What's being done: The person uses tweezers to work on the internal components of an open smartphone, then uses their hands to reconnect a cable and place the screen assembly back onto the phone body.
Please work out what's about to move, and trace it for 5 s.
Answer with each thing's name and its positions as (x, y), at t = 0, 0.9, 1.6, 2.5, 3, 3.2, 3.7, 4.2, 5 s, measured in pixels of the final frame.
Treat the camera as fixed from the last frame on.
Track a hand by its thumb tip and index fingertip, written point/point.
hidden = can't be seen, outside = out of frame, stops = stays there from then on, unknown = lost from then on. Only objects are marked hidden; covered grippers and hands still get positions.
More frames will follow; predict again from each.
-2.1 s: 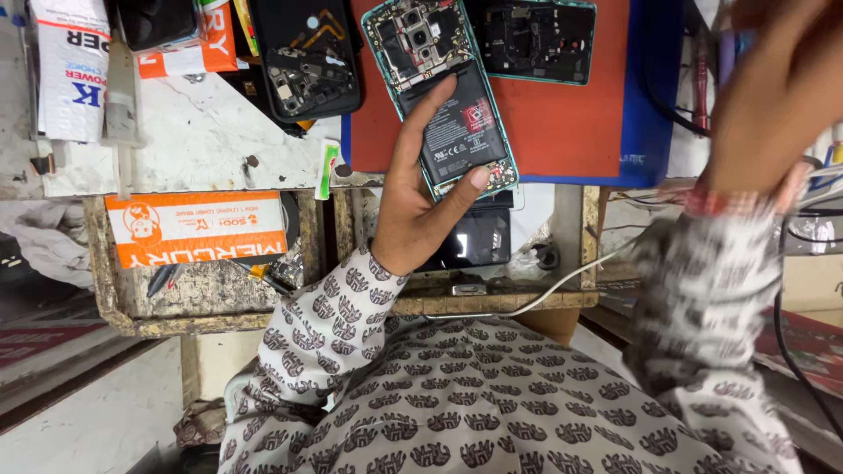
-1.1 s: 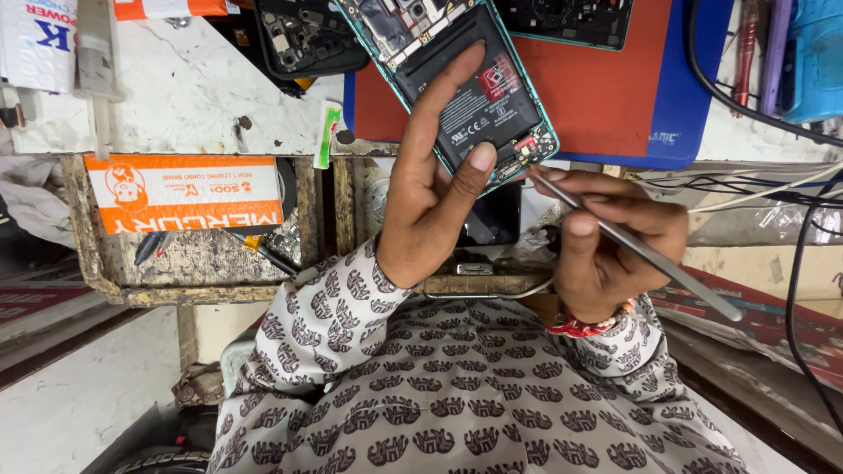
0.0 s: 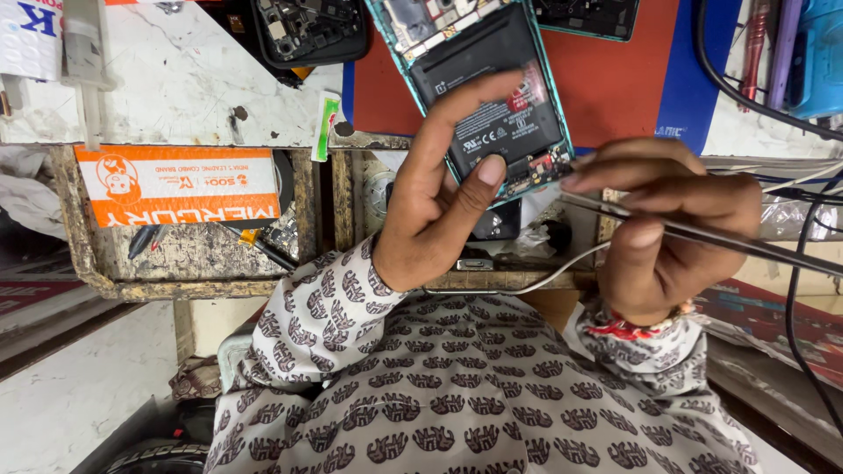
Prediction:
open teal smartphone body: (472, 55) (477, 58) (475, 60) (474, 56) (485, 58) (487, 56) (492, 60) (493, 59) (469, 64)
metal tweezers: (705, 236) (697, 192) (692, 243) (638, 282) (692, 186) (695, 176) (681, 165) (680, 146) (585, 216)
left hand: (495, 170)/(497, 89) (510, 165)/(500, 132) (506, 159)/(503, 132) (510, 161)/(507, 130) (514, 160)/(514, 132) (515, 160)/(513, 131) (516, 165)/(514, 133) (521, 161)/(518, 132) (514, 151)/(510, 122)
right hand: (647, 224)/(664, 190) (658, 192)/(668, 166) (604, 202)/(618, 191) (575, 211)/(590, 196) (630, 175)/(645, 174) (635, 168)/(647, 168) (640, 163)/(635, 165) (668, 140)/(649, 161) (531, 171)/(547, 155)

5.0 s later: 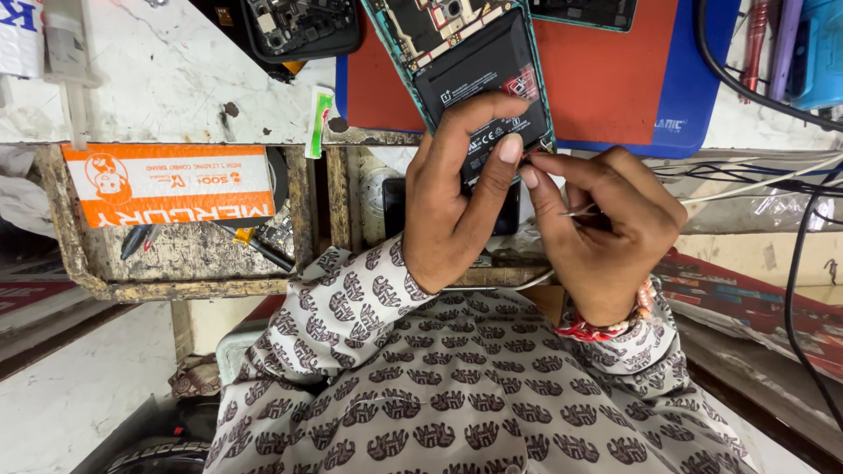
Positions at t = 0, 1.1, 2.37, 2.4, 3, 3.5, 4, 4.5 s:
open teal smartphone body: (468, 55) (453, 68) (450, 54) (450, 53) (468, 55) (471, 57) (471, 57) (453, 65)
metal tweezers: (586, 211) (596, 169) (522, 216) (518, 219) (594, 187) (606, 158) (611, 164) (590, 176)
left hand: (514, 145)/(510, 115) (515, 145)/(513, 108) (499, 135)/(495, 101) (498, 136)/(495, 102) (509, 146)/(511, 116) (512, 145)/(512, 117) (515, 145)/(513, 115) (510, 143)/(506, 110)
right hand: (531, 166)/(547, 149) (534, 148)/(545, 141) (518, 180)/(526, 150) (518, 182)/(523, 151) (554, 148)/(576, 133) (574, 131)/(578, 127) (572, 137)/(572, 126) (553, 157)/(557, 140)

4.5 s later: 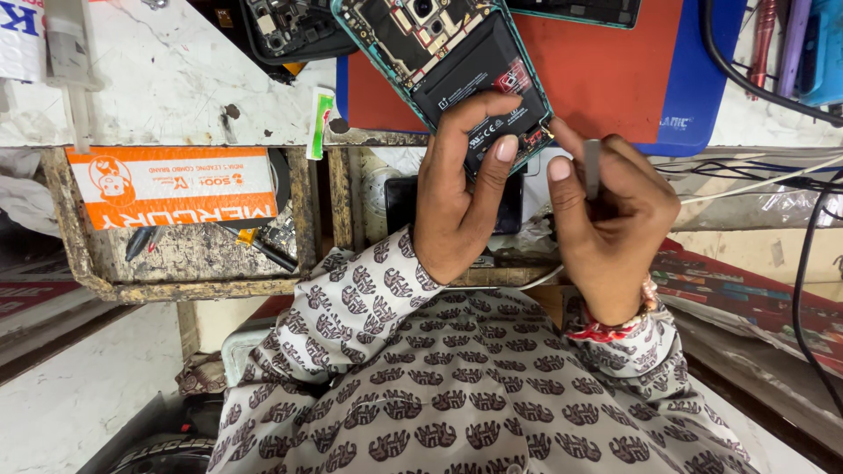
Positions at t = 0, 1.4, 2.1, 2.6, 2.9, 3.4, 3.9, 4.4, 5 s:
open teal smartphone body: (452, 63) (472, 52) (477, 51) (482, 50) stops
metal tweezers: (593, 174) (603, 154) (588, 189) (614, 144) (595, 159) (588, 124) (585, 115) (581, 115) (584, 123)
left hand: (511, 141)/(506, 108) (512, 143)/(511, 114) (512, 142)/(515, 117) (513, 142)/(516, 117) (510, 139)/(513, 115) (513, 140)/(517, 115) (512, 136)/(517, 112) (539, 154)/(517, 115) (523, 143)/(516, 122)
right hand: (554, 155)/(559, 137) (547, 138)/(570, 126) (556, 159)/(571, 133) (556, 151)/(571, 132) (554, 155)/(566, 131) (555, 141)/(572, 131) stops

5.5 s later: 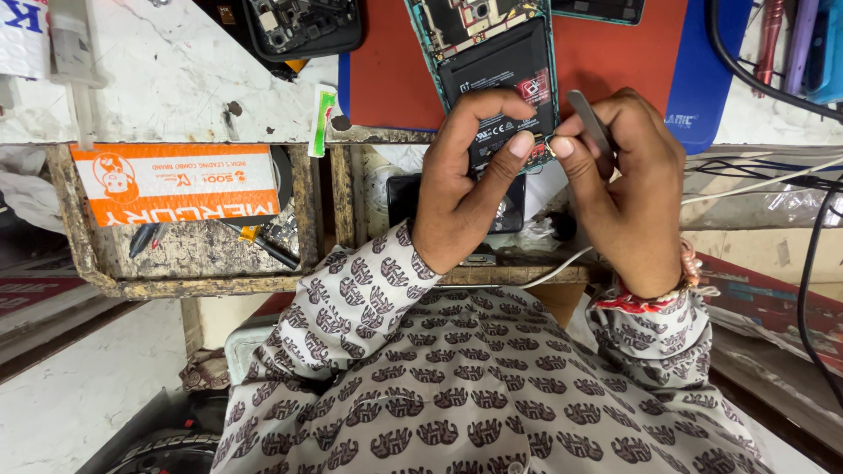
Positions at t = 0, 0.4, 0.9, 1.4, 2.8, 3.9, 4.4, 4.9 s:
open teal smartphone body: (491, 47) (494, 51) (487, 47) (488, 45) (495, 55) (483, 54) (458, 68) (362, 78)
metal tweezers: (595, 129) (589, 128) (588, 129) (723, 145) (672, 144) hidden (621, 140) (706, 54)
left hand: (527, 141)/(520, 120) (527, 139)/(520, 119) (520, 142)/(522, 115) (523, 139)/(516, 118) (527, 139)/(518, 117) (523, 143)/(506, 123) (528, 177)/(494, 141) (445, 179)/(396, 157)
right hand: (554, 135)/(577, 143) (552, 136)/(576, 146) (557, 137)/(574, 140) (729, 150)/(664, 147) (602, 146)/(635, 139) (666, 156)/(653, 157) (564, 164)/(603, 171) (720, 95)/(734, 53)

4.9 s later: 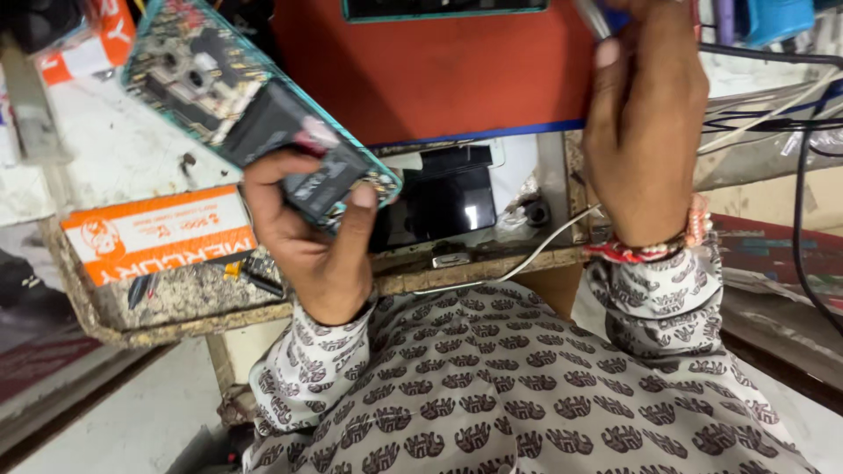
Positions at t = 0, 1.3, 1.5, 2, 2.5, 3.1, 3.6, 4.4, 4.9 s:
open teal smartphone body: (261, 112) (330, 81) (339, 73) (351, 67) (311, 83) (320, 84) (327, 80) (307, 67) (312, 61)
metal tweezers: (595, 18) (563, 11) stops
thin SIM ejector pin: hidden hidden hidden hidden (467, 146) (461, 137) (462, 127) hidden hidden
left hand: (368, 189)/(314, 178) (415, 162)/(366, 135) (423, 158)/(373, 128) (422, 144)/(375, 109) (421, 139)/(362, 126) (423, 137)/(364, 124) (428, 123)/(379, 118) (415, 110)/(364, 105) (421, 104)/(368, 92)
right hand: (617, 56)/(620, 13) (677, 60)/(668, 17) (667, 100)/(657, 57) (661, 129)/(675, 134) (487, 151)/(503, 156) (479, 147)/(492, 154) (478, 136)/(492, 146) (550, 119)/(569, 129) (687, 62)/(670, 36)

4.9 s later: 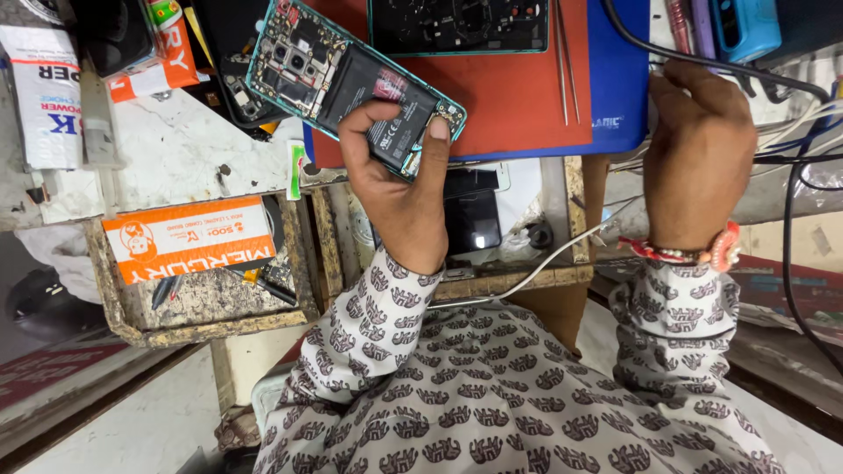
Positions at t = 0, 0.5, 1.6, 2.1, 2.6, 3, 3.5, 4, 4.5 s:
open teal smartphone body: (353, 86) (346, 91) (337, 102) (332, 99) (326, 115) (334, 109) (349, 104) (370, 99) (365, 101)
small SIM card tray: hidden hidden hidden (460, 125) (417, 67) (380, 16) (380, 16) hidden hidden
left hand: (443, 126)/(397, 114) (449, 128)/(403, 117) (438, 128)/(393, 120) (429, 124)/(385, 117) (418, 142)/(377, 133) (423, 141)/(385, 133) (442, 155)/(406, 136) (449, 161)/(422, 142) (438, 158)/(418, 146)
right hand: (673, 103)/(658, 81) (478, 118)/(467, 101) (465, 127)/(458, 120) (479, 124)/(469, 118) (410, 19)/(413, 15) (443, 3)/outside (460, 142)/(455, 110) (463, 113)/(475, 106) (468, 156)/(469, 144)

